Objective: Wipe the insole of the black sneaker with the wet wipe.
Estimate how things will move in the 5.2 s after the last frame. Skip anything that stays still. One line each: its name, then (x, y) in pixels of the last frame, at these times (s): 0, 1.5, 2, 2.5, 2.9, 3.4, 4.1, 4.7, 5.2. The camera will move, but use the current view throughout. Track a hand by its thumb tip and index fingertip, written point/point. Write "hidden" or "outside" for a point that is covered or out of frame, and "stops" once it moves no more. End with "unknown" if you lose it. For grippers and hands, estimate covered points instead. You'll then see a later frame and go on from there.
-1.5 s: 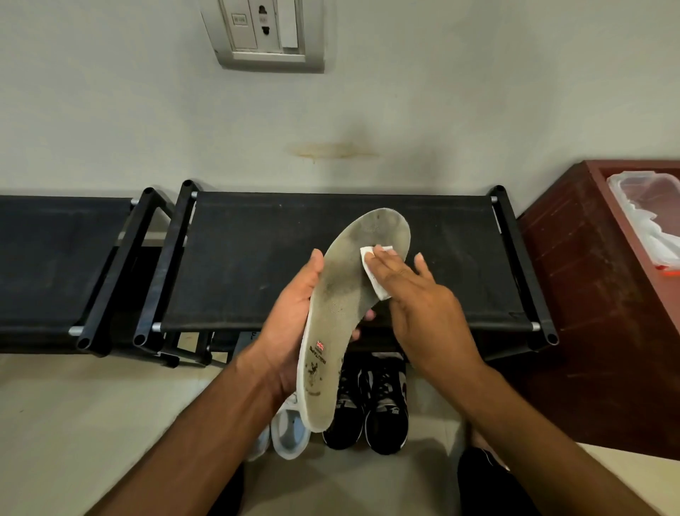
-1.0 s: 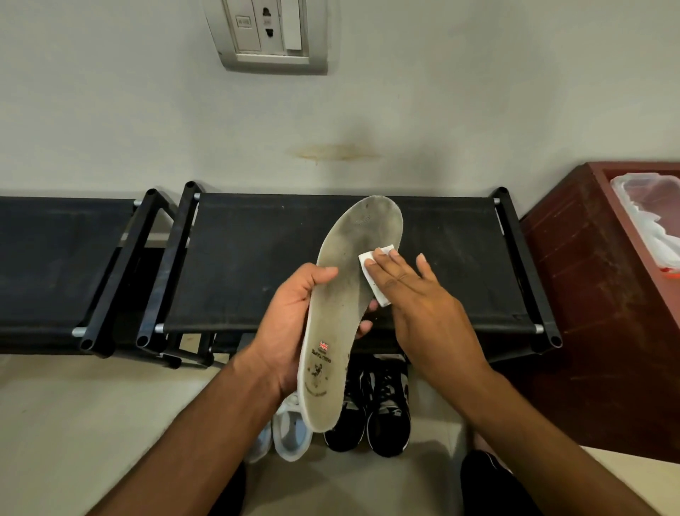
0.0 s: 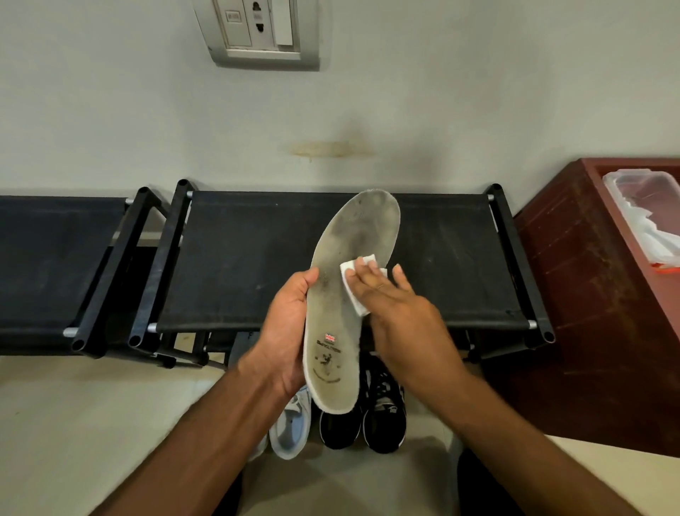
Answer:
dirty grey insole: (340, 296) (333, 289) (336, 288) (346, 297) (332, 287) (326, 281) (328, 281) (375, 320) (337, 296)
white wet wipe: (358, 283) (336, 308) (346, 296) (367, 276) (318, 301) (337, 290) (312, 308) (382, 261) (343, 288)
left hand: (318, 271)/(361, 279) (310, 272)/(349, 285) (316, 277)/(353, 283) (325, 275)/(361, 278) (306, 251)/(353, 269) (299, 254)/(348, 264) (300, 254)/(351, 266) (349, 276)/(390, 285) (323, 259)/(368, 270)
right hand: (375, 315)/(347, 271) (350, 364)/(337, 293) (369, 327)/(345, 266) (383, 294)/(365, 239) (341, 322)/(309, 282) (361, 316)/(329, 270) (341, 326)/(306, 285) (399, 284)/(379, 239) (369, 308)/(343, 260)

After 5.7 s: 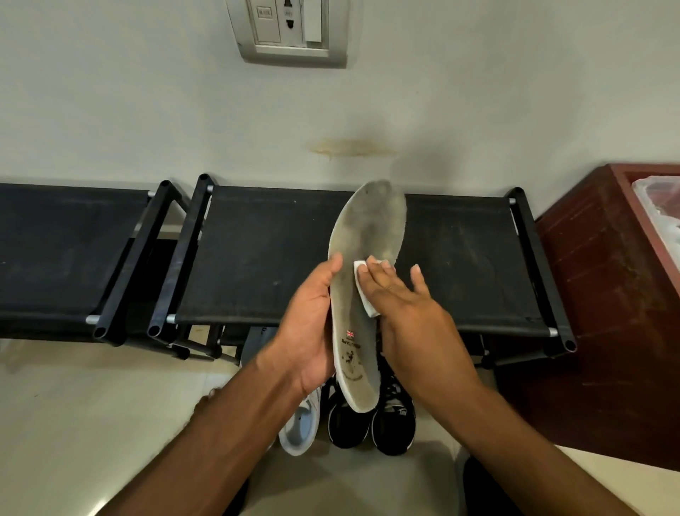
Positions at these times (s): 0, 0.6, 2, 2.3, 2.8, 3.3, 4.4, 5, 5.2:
dirty grey insole: (356, 289) (369, 265) (379, 270) (369, 266) (357, 255) (347, 247) (356, 251) (352, 243) (358, 252)
white wet wipe: (368, 286) (349, 299) (363, 282) (363, 292) (335, 313) (338, 312) (329, 327) (334, 318) (328, 327)
left hand: (345, 259)/(389, 269) (337, 257)/(386, 269) (350, 255)/(393, 265) (339, 256)/(387, 267) (326, 248)/(374, 258) (313, 242)/(361, 249) (326, 247)/(351, 239) (326, 242)/(343, 224) (330, 247)/(351, 231)
right hand: (391, 309)/(365, 262) (367, 322)/(339, 277) (377, 307)/(356, 264) (371, 318)/(348, 273) (350, 342)/(319, 299) (369, 341)/(336, 291) (352, 341)/(322, 301) (352, 337)/(322, 294) (341, 340)/(319, 292)

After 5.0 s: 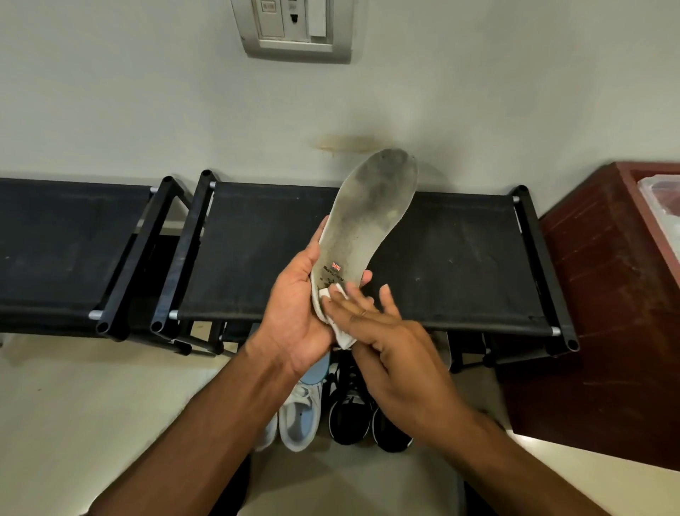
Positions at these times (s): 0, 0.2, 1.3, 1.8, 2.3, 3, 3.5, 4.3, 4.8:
dirty grey insole: (356, 240) (361, 250) (391, 261) (391, 264) (384, 263) (361, 255) (376, 263) (401, 272) (392, 273)
white wet wipe: (337, 315) (331, 324) (376, 275) (373, 285) (360, 298) (339, 328) (355, 308) (389, 275) (407, 270)
left hand: (329, 240)/(347, 222) (334, 245)/(355, 228) (368, 257)/(395, 244) (358, 266)/(394, 272) (349, 261)/(387, 270) (338, 248)/(371, 260) (361, 260)/(394, 263) (372, 275)/(406, 279) (360, 274)/(397, 280)
right hand: (355, 334)/(326, 291) (343, 338)/(323, 290) (377, 290)/(370, 261) (386, 294)/(370, 273) (368, 314)/(349, 293) (351, 329)/(335, 314) (368, 305)/(353, 287) (405, 280)/(391, 257) (418, 275)/(404, 258)

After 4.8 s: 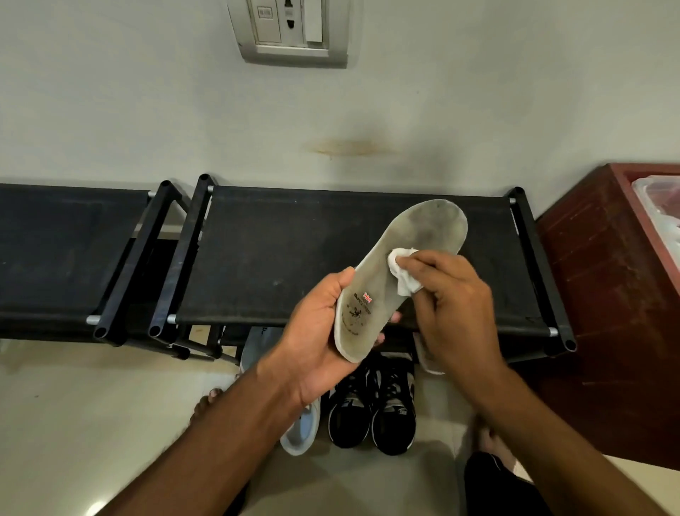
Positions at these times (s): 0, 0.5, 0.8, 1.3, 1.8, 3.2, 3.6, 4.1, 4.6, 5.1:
dirty grey insole: (389, 275) (383, 264) (384, 263) (383, 279) (408, 293) (374, 317) (362, 310) (386, 361) (403, 456) (392, 471)
white wet wipe: (404, 271) (365, 302) (379, 292) (409, 270) (425, 262) (379, 293) (386, 350) (424, 399) (441, 479) (430, 499)
left hand: (358, 276)/(394, 281) (345, 264)/(378, 273) (347, 266)/(379, 275) (364, 278)/(399, 256) (382, 299)/(423, 277) (371, 278)/(407, 293) (343, 279)/(374, 291) (363, 355)/(375, 347) (370, 448)/(394, 448) (365, 486)/(378, 474)
right hand: (415, 277)/(401, 259) (383, 302)/(369, 288) (396, 295)/(382, 280) (418, 280)/(404, 259) (435, 263)/(422, 239) (383, 297)/(371, 277) (387, 344)/(368, 341) (425, 395)/(402, 383) (446, 471)/(418, 461) (435, 491)/(415, 485)

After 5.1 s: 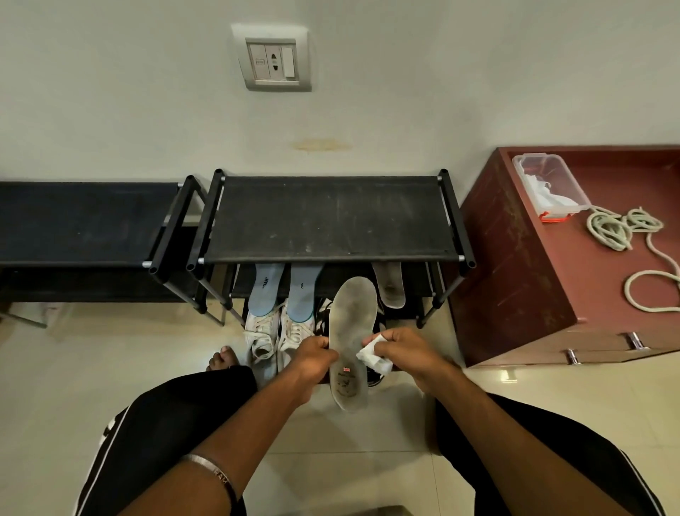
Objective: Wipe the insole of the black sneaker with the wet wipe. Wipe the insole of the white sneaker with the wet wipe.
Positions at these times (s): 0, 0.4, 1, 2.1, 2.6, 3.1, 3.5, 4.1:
dirty grey insole: (351, 340) (348, 311) (343, 283) (339, 278) stops
white wet wipe: (375, 355) (368, 326) (362, 287) (368, 286) (326, 303) (310, 309) (314, 321) (311, 376)
light blue insole: (304, 288) (304, 288) (304, 288) (304, 288) (304, 288) (301, 289) (301, 298) (300, 339)
left hand: (335, 356)/(344, 352) (336, 325)/(342, 321) (332, 290)/(334, 279) (322, 283)/(322, 278) (291, 292)/(294, 290) (291, 303)/(283, 292) (291, 312)/(293, 302) (299, 326)/(297, 332)
right hand: (378, 350)/(365, 348) (372, 323)/(362, 318) (362, 286)/(359, 283) (366, 284)/(365, 274) (326, 301)/(317, 294) (309, 309)/(302, 305) (317, 317)/(305, 316) (319, 372)/(299, 371)

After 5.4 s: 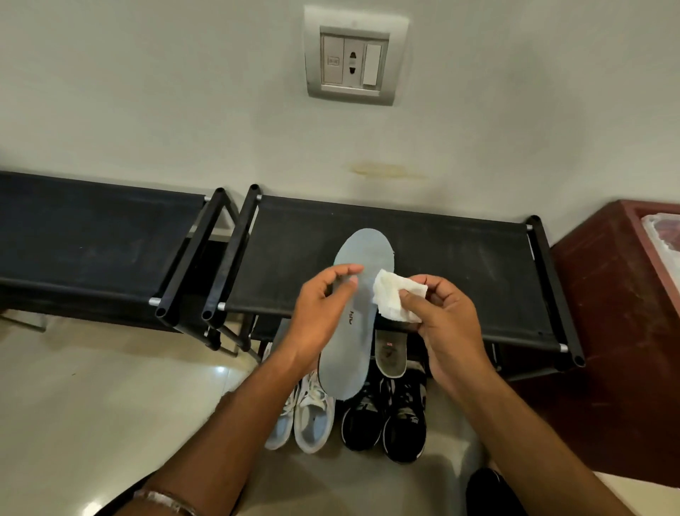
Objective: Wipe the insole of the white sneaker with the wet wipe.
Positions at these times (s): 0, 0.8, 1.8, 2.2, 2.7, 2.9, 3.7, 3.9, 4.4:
white wet wipe: (397, 296) (386, 293) (372, 290) (373, 294) (384, 302) (380, 296) (432, 263) (409, 278) (367, 285)
light blue insole: (355, 311) (372, 311) (360, 291) (356, 298) (364, 302) (360, 299) (370, 318) (367, 338) (354, 346)
left hand: (356, 280)/(366, 268) (388, 288)/(385, 286) (367, 279)/(368, 296) (367, 285)/(365, 299) (377, 292)/(376, 304) (373, 287)/(372, 297) (381, 309)/(369, 262) (381, 317)/(386, 295) (352, 261)/(395, 285)
right hand: (400, 294)/(402, 281) (395, 279)/(392, 274) (372, 290)/(371, 282) (372, 291)/(378, 285) (395, 284)/(404, 255) (382, 295)/(381, 276) (429, 267)/(435, 255) (406, 286)/(399, 266) (390, 295)/(375, 269)

